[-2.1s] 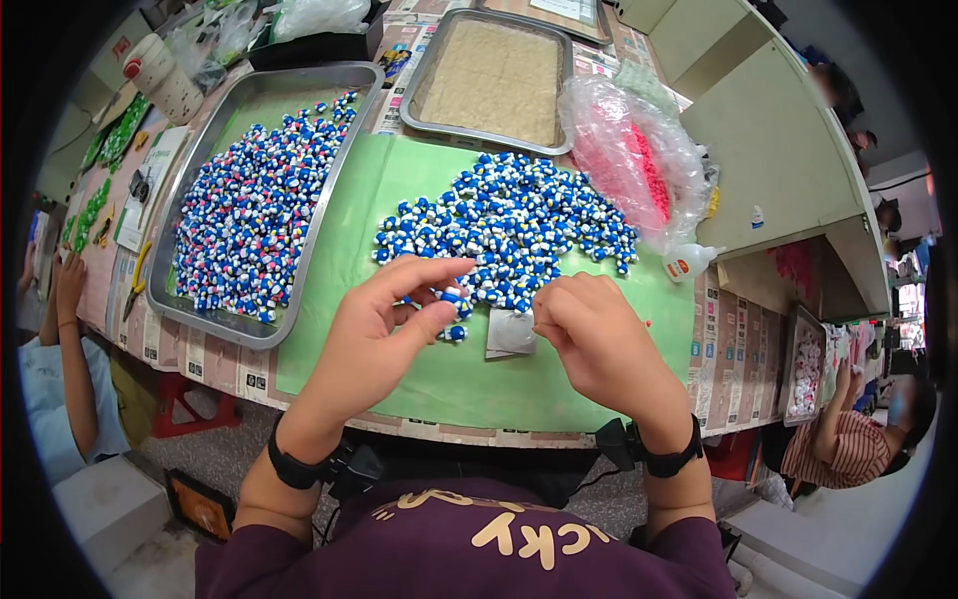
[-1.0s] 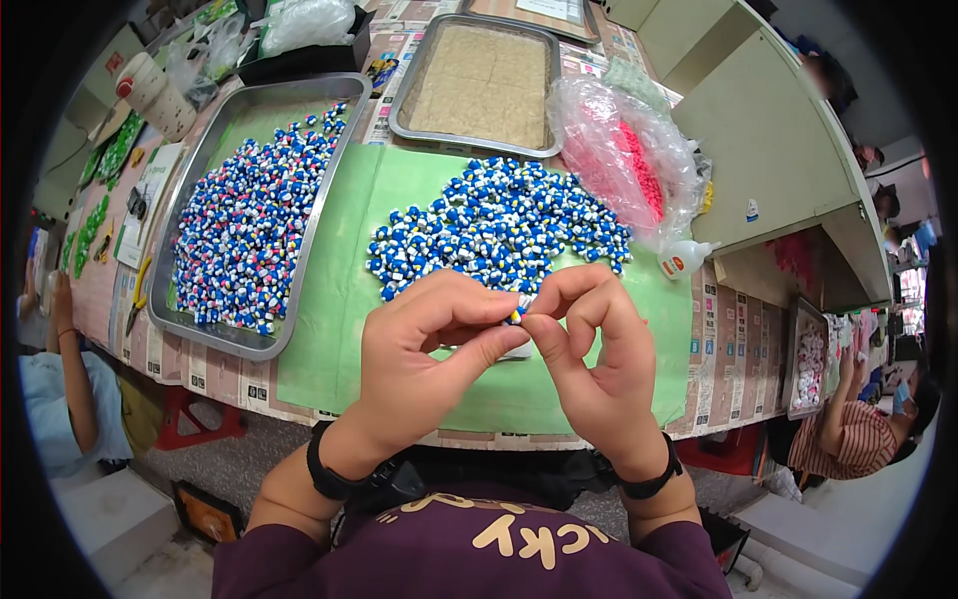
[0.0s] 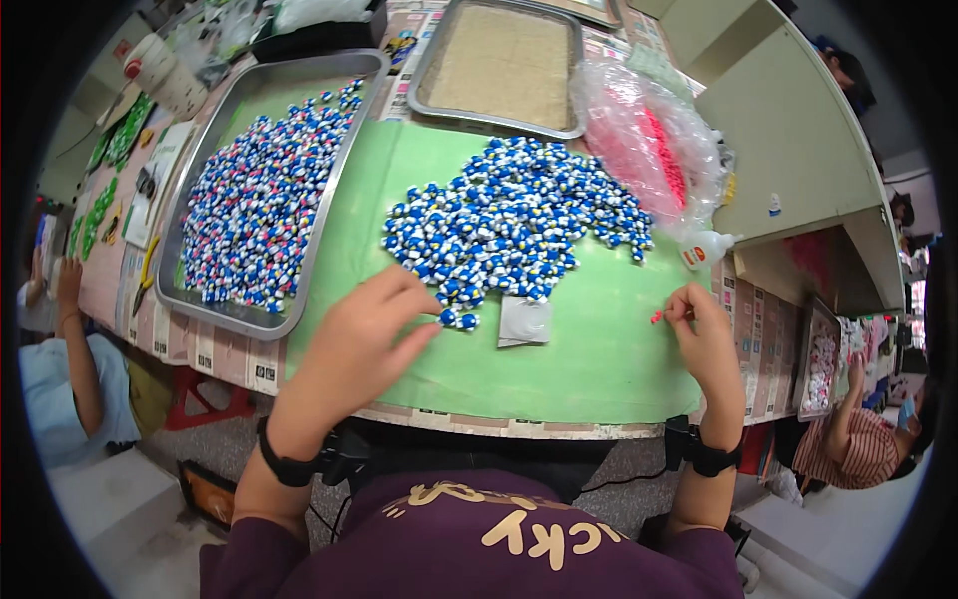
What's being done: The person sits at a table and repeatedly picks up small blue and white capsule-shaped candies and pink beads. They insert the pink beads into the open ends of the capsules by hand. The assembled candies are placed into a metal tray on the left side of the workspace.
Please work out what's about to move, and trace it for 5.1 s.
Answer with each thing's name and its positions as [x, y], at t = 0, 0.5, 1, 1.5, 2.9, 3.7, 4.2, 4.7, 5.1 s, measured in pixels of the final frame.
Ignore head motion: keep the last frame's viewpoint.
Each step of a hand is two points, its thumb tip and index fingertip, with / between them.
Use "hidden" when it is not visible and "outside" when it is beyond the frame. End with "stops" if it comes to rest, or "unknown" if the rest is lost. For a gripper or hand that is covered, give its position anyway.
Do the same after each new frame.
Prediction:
blue and white capsule: [449, 317] [446, 311] [443, 305] [439, 297] [456, 286] [536, 288] [289, 244] hidden hidden
small pink bead: hidden hidden hidden [614, 327] hidden [542, 298] hidden hidden hidden
left hand: [429, 330]/[430, 307] [448, 334]/[444, 324] [431, 318]/[444, 306] [437, 305]/[453, 285] [451, 308]/[457, 267] [522, 319]/[521, 286] [283, 261]/[270, 250] [365, 280]/[374, 257] [464, 336]/[468, 317]
right hand: [674, 314]/[681, 311] [671, 317]/[683, 313] [673, 314]/[689, 314] [622, 319]/[629, 317] [569, 319]/[570, 320] [544, 304]/[588, 326] [672, 294]/[692, 300] [662, 323]/[668, 317] [658, 324]/[667, 317]

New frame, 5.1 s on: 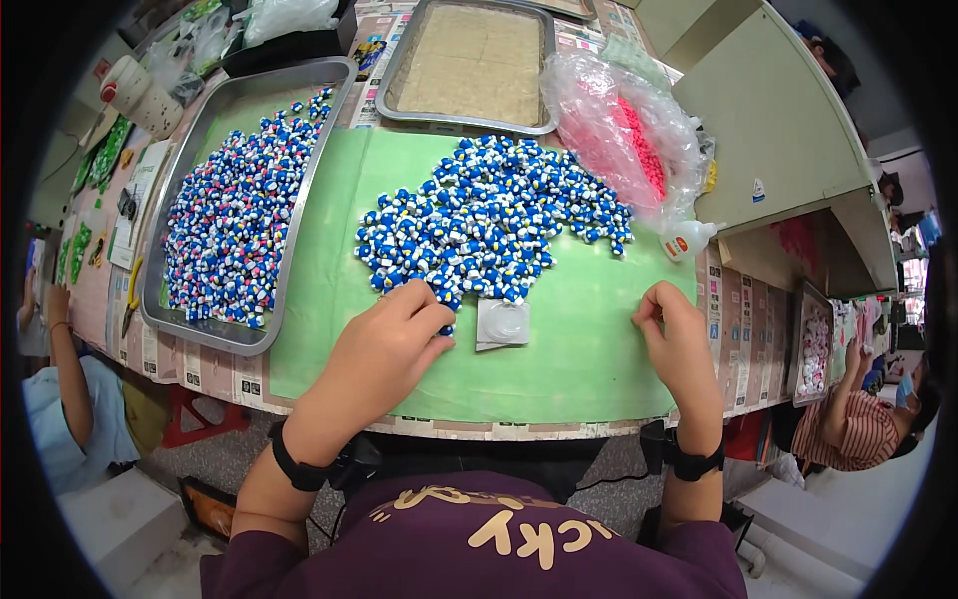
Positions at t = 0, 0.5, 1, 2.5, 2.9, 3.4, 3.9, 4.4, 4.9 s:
blue and white capsule: [446, 329] hidden hidden [466, 314] [493, 313] [312, 279] hidden hidden hidden
small pink bead: hidden hidden [519, 353] [516, 322] [502, 324] hidden hidden hidden hidden
left hand: [443, 341]/[446, 321] [440, 335]/[451, 310] [507, 351]/[518, 345] [465, 338]/[456, 299] [493, 352]/[466, 308] [319, 291]/[302, 274] [342, 286]/[338, 256] [455, 313]/[449, 294] [437, 302]/[439, 284]
right hand: [643, 317]/[652, 310] [619, 323]/[619, 315] [535, 355]/[554, 363] [530, 325]/[574, 335] [509, 331]/[557, 353] [646, 288]/[674, 290] [650, 306]/[657, 302] [650, 304]/[652, 300] [652, 295]/[656, 296]

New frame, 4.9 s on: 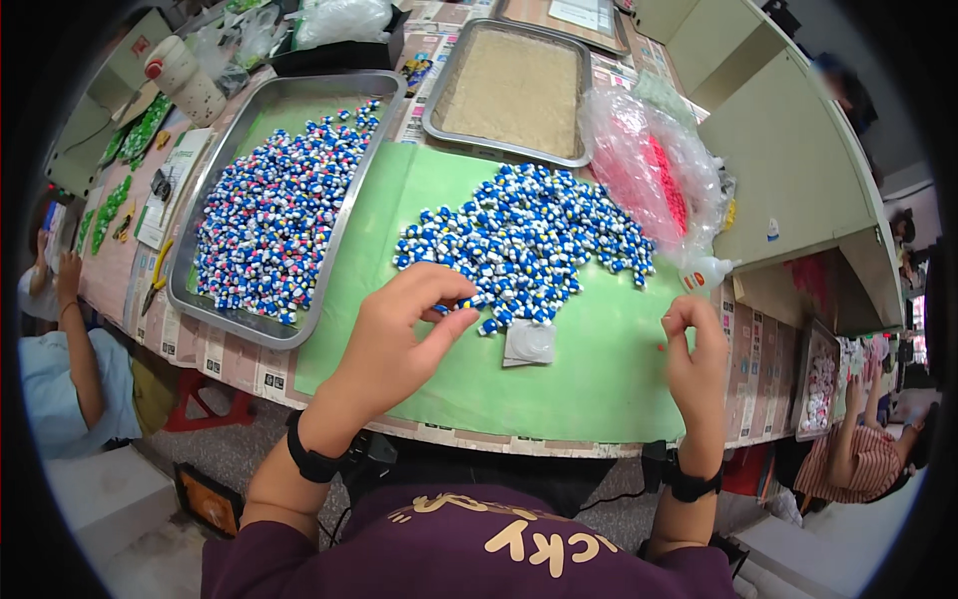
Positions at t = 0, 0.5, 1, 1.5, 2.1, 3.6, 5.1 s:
blue and white capsule: [458, 305] [462, 306] [467, 306] [472, 307] [533, 306] hidden hidden
small pink bead: hidden [551, 342] [555, 359] [551, 343] [544, 321] hidden hidden
left hand: [470, 317]/[473, 299] [538, 341]/[548, 342] [541, 367]/[546, 354] [466, 322]/[478, 293] [521, 332]/[519, 294] [482, 338]/[486, 317] [545, 404]/[555, 402]
right hand: [669, 324]/[673, 326] [563, 343]/[578, 355] [562, 358]/[602, 350] [565, 330]/[580, 328] [557, 319]/[598, 331] [653, 335]/[666, 336] [570, 410]/[587, 413]

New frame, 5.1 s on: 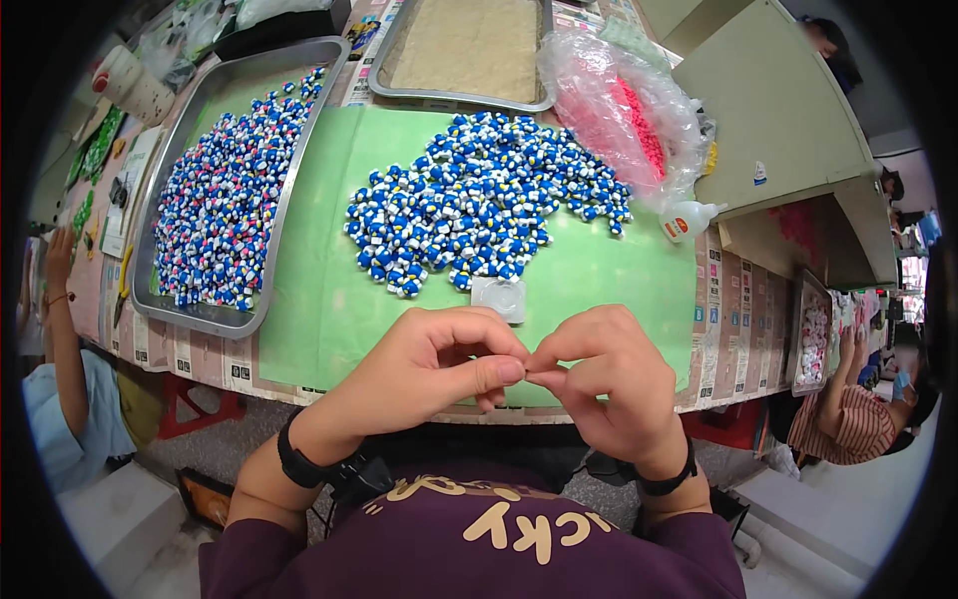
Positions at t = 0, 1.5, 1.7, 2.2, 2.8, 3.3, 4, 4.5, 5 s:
blue and white capsule: hidden hidden [430, 320] [457, 301] [475, 287] [448, 307] hidden hidden hidden
small pink bead: [525, 373] [532, 304] [530, 305] [523, 307] [484, 294] hidden hidden hidden hidden
left hand: [516, 372]/[528, 369] [484, 355]/[505, 340] [425, 334]/[448, 298] [447, 323]/[453, 278] [473, 320]/[459, 291] [447, 319]/[434, 309] [193, 224]/[191, 211] [42, 283]/[42, 265] unknown
right hand: [546, 376]/[563, 380] [559, 310]/[568, 316] [558, 303]/[554, 305] [547, 322]/[561, 323] [492, 306]/[522, 322] [513, 310]/[565, 313] [774, 216]/[778, 207] [829, 376]/[834, 364] [897, 247]/[897, 238]

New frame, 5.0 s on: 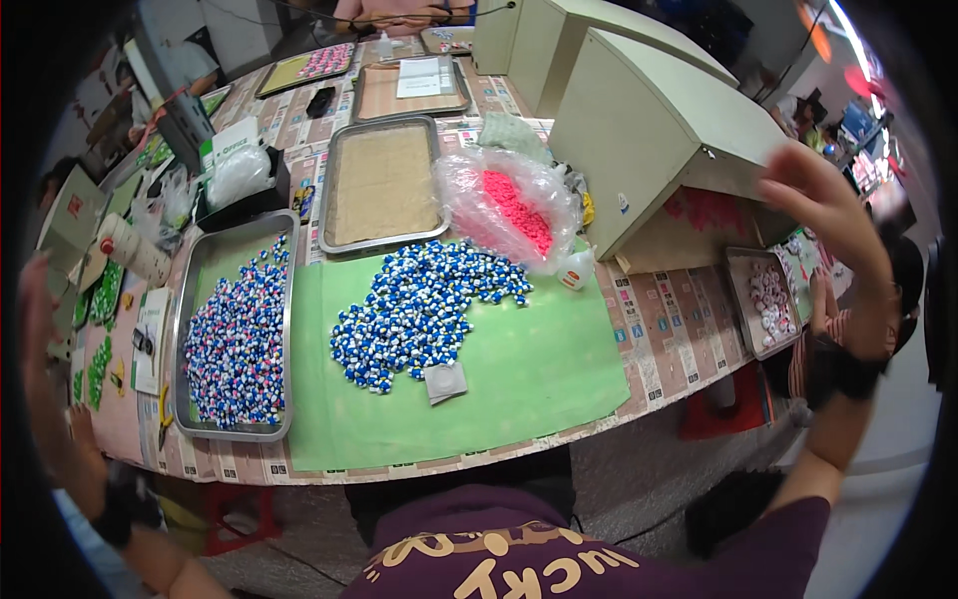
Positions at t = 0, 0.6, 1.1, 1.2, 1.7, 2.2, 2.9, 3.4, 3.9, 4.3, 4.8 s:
handful of pink beads: hidden hidden hidden hidden hidden [560, 274] [549, 331] stops
left hand: [42, 289]/[48, 266] [339, 343]/[344, 334] [339, 348]/[347, 345] [335, 350]/[343, 347] [338, 352]/[345, 347] [353, 357]/[360, 352] [353, 369]/[361, 366] [376, 382]/[369, 364] [400, 399]/[393, 389] [393, 392]/[392, 376] [391, 393]/[392, 382]
right hand: [766, 191]/[767, 181] [505, 191]/[502, 181] [500, 204]/[501, 180] [500, 201]/[501, 180] [518, 162]/[515, 175] [547, 241]/[551, 262] [531, 334]/[545, 329] [542, 317]/[548, 307] [573, 305]/[571, 303] [574, 294]/[562, 306] [613, 332]/[619, 326]

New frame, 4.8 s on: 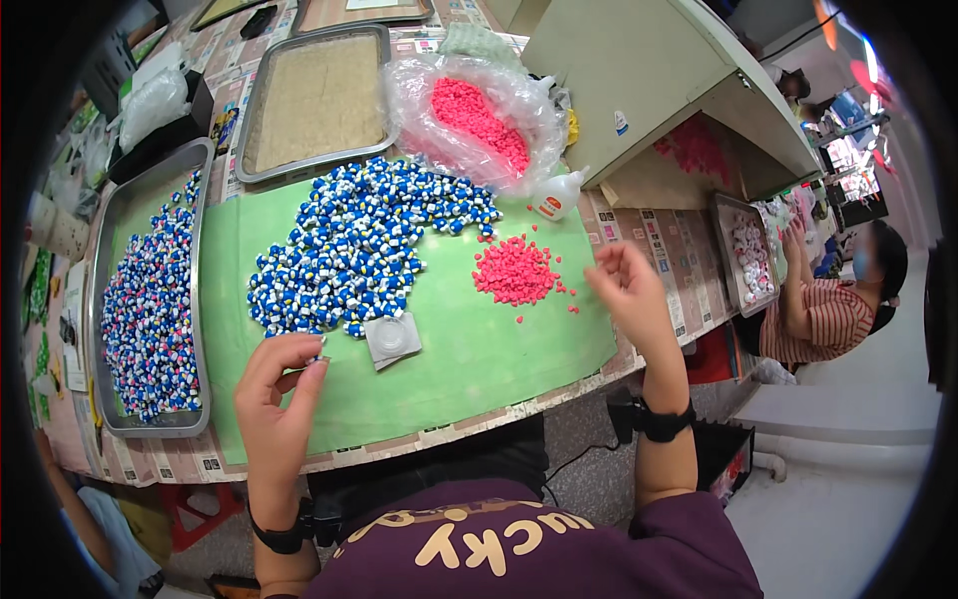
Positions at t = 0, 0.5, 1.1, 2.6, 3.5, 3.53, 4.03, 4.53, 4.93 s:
blue and white capsule: [319, 349] [322, 356] [318, 356] [331, 365] [331, 363] [331, 363] [331, 362] [326, 341] [356, 321]
small pink bead: hidden hidden hidden hidden hidden hidden [413, 330] [406, 332] [363, 328]
left hand: [317, 363]/[316, 348] [322, 368]/[318, 349] [315, 371]/[312, 351] [319, 372]/[327, 350] [396, 390]/[410, 391] [397, 388]/[411, 389] [332, 375]/[338, 347] [323, 361]/[319, 327] [355, 345]/[340, 313]
right hand: [588, 271]/[594, 264] [563, 247]/[552, 232] [565, 260]/[547, 234] [515, 322]/[510, 318] [431, 398]/[434, 411] [432, 399]/[433, 409] [447, 318]/[432, 325] [426, 320]/[433, 326] [375, 328]/[401, 336]

